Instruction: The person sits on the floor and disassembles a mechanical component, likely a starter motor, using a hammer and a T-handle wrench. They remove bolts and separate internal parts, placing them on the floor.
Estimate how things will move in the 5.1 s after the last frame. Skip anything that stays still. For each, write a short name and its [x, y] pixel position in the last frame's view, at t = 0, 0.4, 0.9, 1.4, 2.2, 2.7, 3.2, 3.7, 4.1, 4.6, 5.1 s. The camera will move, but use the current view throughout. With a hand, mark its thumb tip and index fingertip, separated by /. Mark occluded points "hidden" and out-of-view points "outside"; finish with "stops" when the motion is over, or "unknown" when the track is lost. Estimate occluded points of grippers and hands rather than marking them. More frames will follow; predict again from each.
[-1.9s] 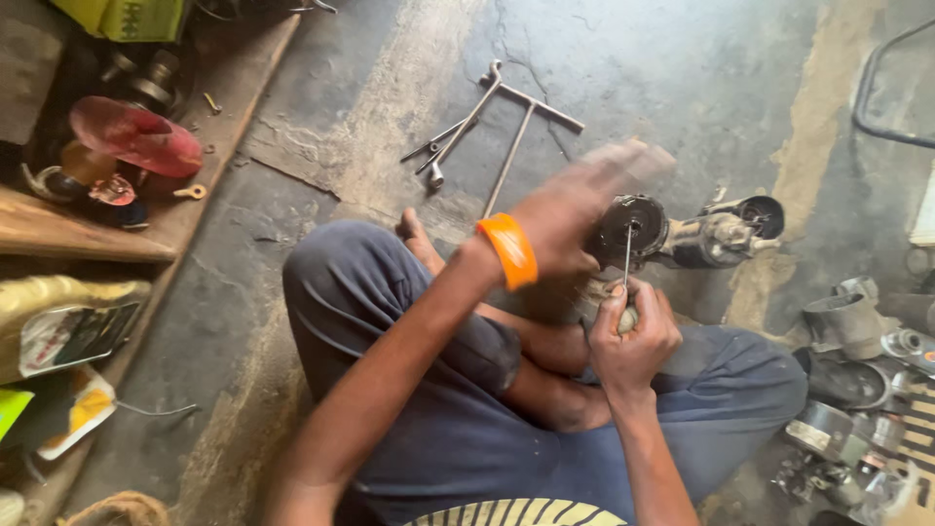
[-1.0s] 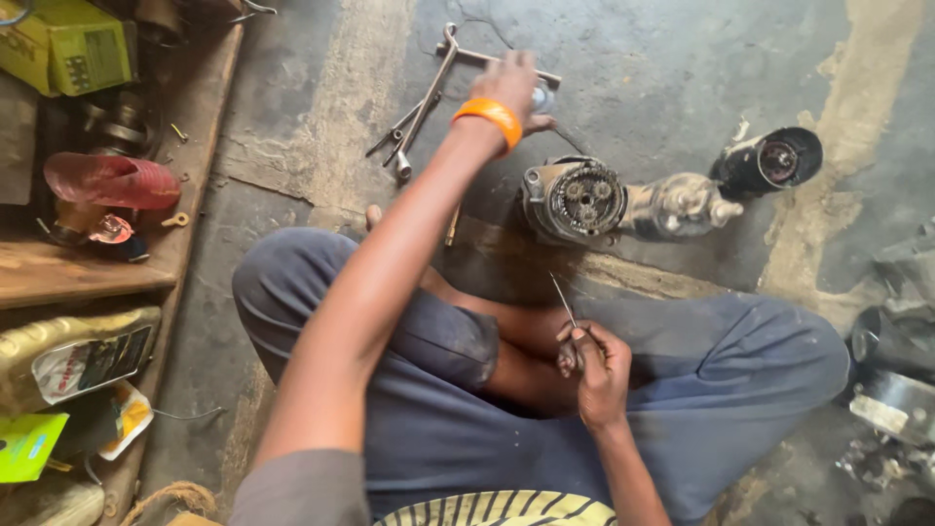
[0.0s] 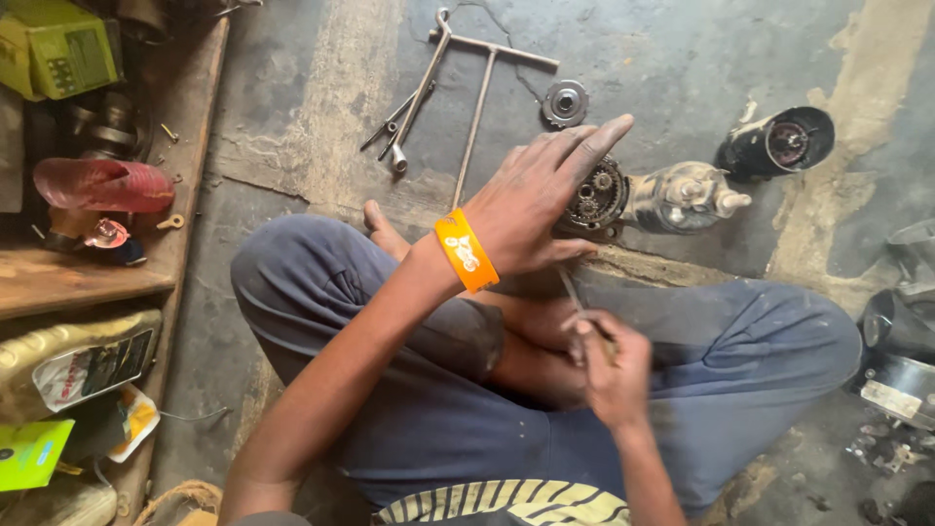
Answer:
screwdriver with pale handle: [589, 324] [676, 312] hidden hidden hidden hidden [649, 155] stops
round metal cover plate: [565, 102] [565, 102] [565, 102] [565, 102] [565, 102] [565, 102] [565, 102] [565, 102] [570, 99] [576, 95] [572, 64]
small black rubber block: hidden hidden hidden hidden hidden hidden [684, 141] [657, 113] [635, 91] [607, 63] [607, 63]
left hand: [590, 257]/[622, 112] [606, 218]/[618, 191] [599, 239]/[610, 215] [604, 244]/[615, 216] [568, 150]/[566, 153] [573, 180]/[559, 176] [562, 183]/[556, 174] [527, 47]/[531, 58] [639, 38]/[619, 33] [577, 85]/[542, 54] [551, 91]/[555, 76]
right hand: [579, 322]/[566, 328] [657, 301]/[648, 300] [658, 217]/[675, 217] [619, 157]/[614, 144] [623, 148]/[611, 141] [665, 104]/[649, 105] [716, 124]/[704, 115] [658, 112]/[649, 115] [624, 87]/[620, 61] [659, 150]/[649, 137] [637, 112]/[613, 86]

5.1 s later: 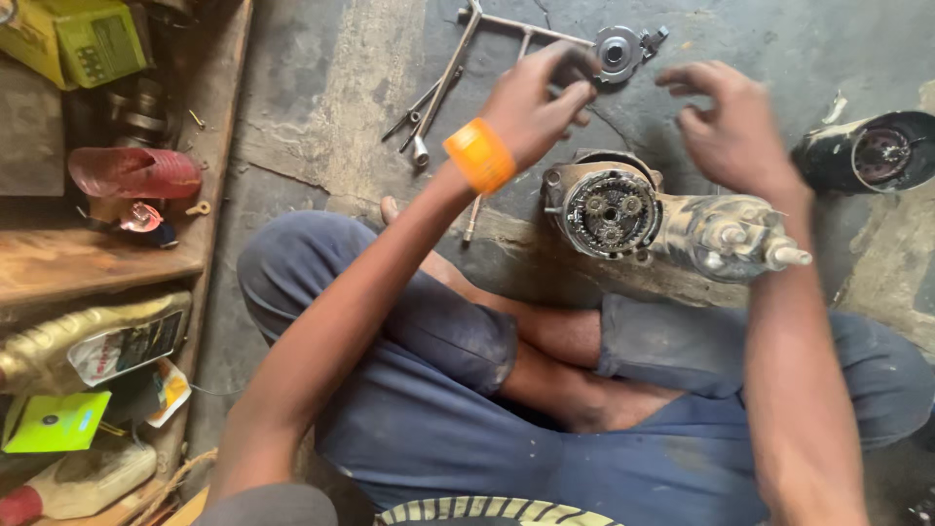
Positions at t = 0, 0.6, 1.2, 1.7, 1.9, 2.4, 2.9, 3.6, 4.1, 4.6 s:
screwdriver with pale handle: [696, 167] [696, 167] [753, 231] [800, 283] [819, 303] [698, 330] [620, 320] [629, 328] [640, 323] [636, 295]
left hand: [587, 84]/[594, 65] [624, 269]/[651, 120] [628, 247]/[637, 113] [632, 246]/[640, 121] [624, 248]/[641, 122] [617, 246]/[633, 172] [628, 256]/[654, 149] [612, 200]/[664, 173] [640, 188]/[657, 178] [604, 224]/[658, 148]
right hand: [692, 106]/[666, 74] [736, 274]/[720, 212] [726, 247]/[767, 220] [719, 216]/[748, 222] [830, 294]/[828, 280] [693, 309]/[699, 296] [657, 282]/[646, 275] [658, 280]/[643, 275] [666, 281]/[645, 267] [663, 268]/[648, 263]

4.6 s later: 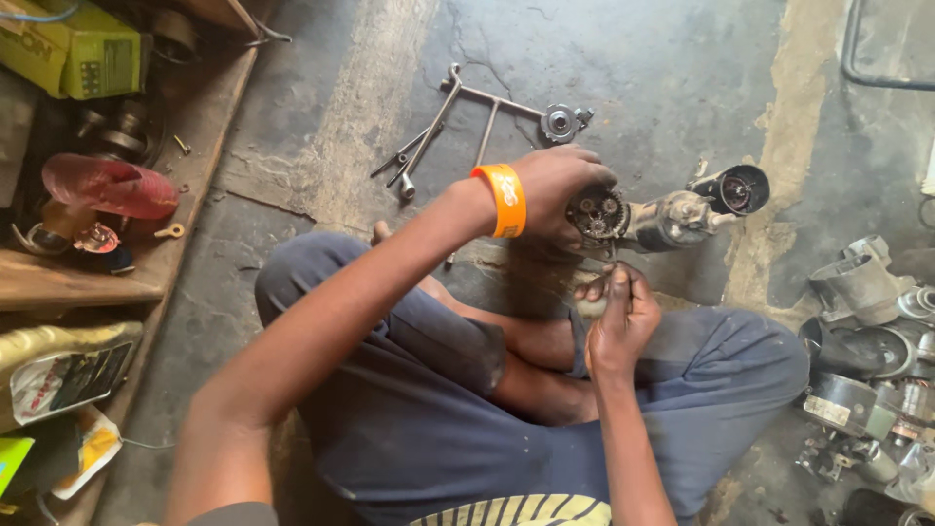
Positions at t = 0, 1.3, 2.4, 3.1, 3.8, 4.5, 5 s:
screwdriver with pale handle: [600, 292] [670, 340] [524, 292] [563, 353] [634, 239] stops
left hand: [573, 237]/[610, 179] [612, 250]/[611, 169] [599, 251]/[623, 170] [583, 215]/[591, 197] [563, 218]/[596, 157] [574, 226]/[565, 193] [573, 228]/[605, 175]
right hand: [617, 271]/[604, 268] [683, 303]/[670, 293] [554, 261]/[556, 249] [563, 324]/[559, 324] [677, 234]/[684, 221] [618, 177]/[615, 172] [628, 176]/[618, 170]

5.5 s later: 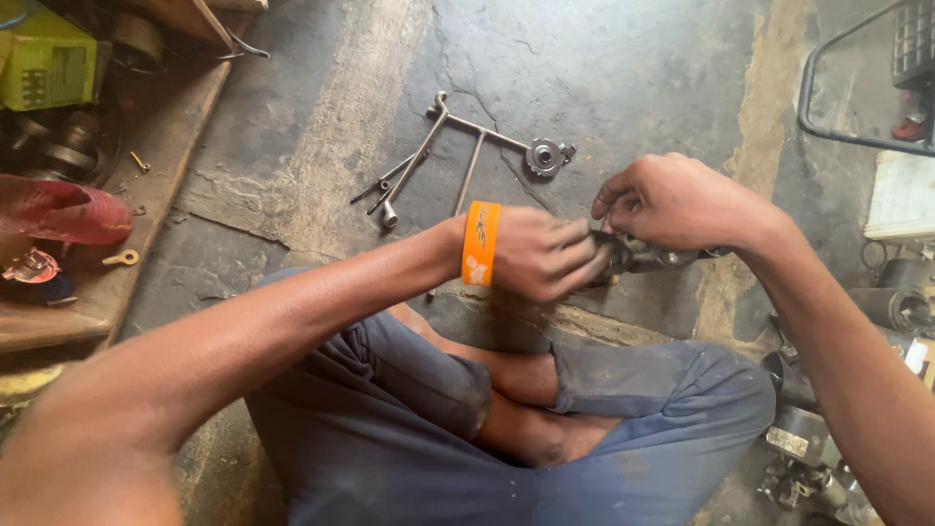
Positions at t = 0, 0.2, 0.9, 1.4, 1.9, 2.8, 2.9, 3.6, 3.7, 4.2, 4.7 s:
metal ring gear: [605, 248] [592, 226] [554, 162] [533, 126] stops
left hand: [572, 264]/[602, 244] [594, 255]/[615, 227] [543, 106]/[550, 90] [575, 205]/[565, 158] [586, 258]/[617, 226] [556, 170]/[558, 168] [554, 181]/[556, 173] [609, 267]/[601, 236] [608, 275]/[598, 238] [595, 232]/[584, 214] [512, 152]/[492, 151]
right hand: [618, 219]/[607, 210] [617, 209]/[605, 201] [666, 340]/[647, 325] [644, 337]/[627, 327] [669, 329]/[662, 300] [585, 270]/[609, 255] [588, 273]/[610, 257] [703, 339]/[683, 313] [692, 353]/[673, 328] [692, 350]/[672, 327] [666, 189]/[664, 176]

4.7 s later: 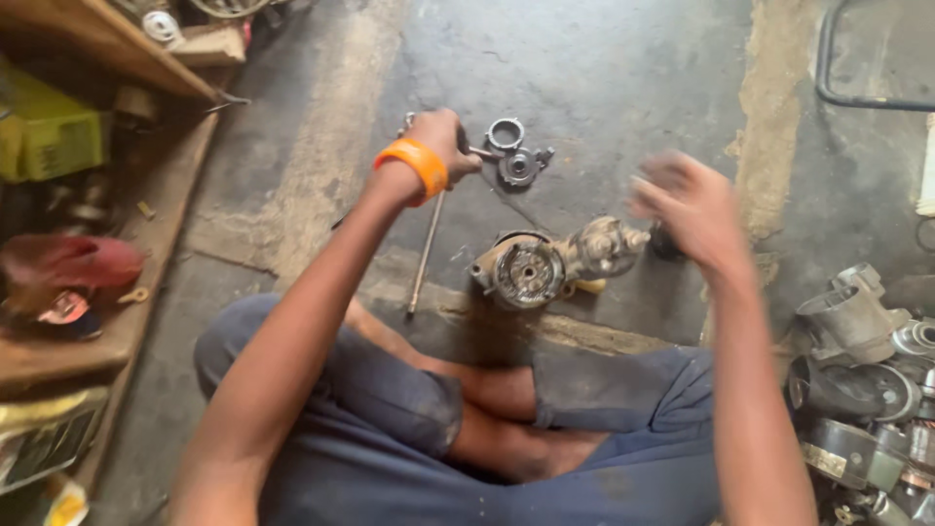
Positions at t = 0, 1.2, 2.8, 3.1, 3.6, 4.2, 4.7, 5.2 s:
left hand: [479, 164]/[461, 165] [395, 174]/[397, 168] [448, 188]/[426, 160] [485, 269]/[462, 232] [465, 300]/[450, 274] [482, 313]/[468, 276] [477, 27]/outside [457, 134]/[432, 82]
right hand: [643, 186]/[644, 172] [779, 523]/[768, 479] [565, 313]/[535, 287] [578, 379]/[541, 346] [618, 351]/[598, 326] [691, 355]/[666, 325] [675, 370]/[654, 334] [738, 269]/[720, 249]

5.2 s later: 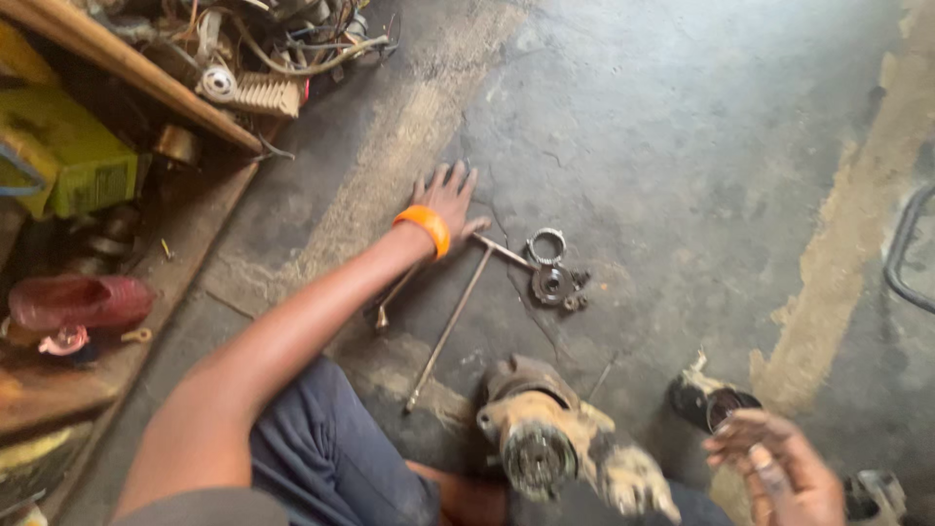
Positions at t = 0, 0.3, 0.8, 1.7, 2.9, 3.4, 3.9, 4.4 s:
left hand: [497, 221]/[484, 161] [506, 230]/[489, 164] outside unknown
right hand: [755, 446]/[740, 415] [589, 463]/[588, 447] outside outside outside outside outside outside

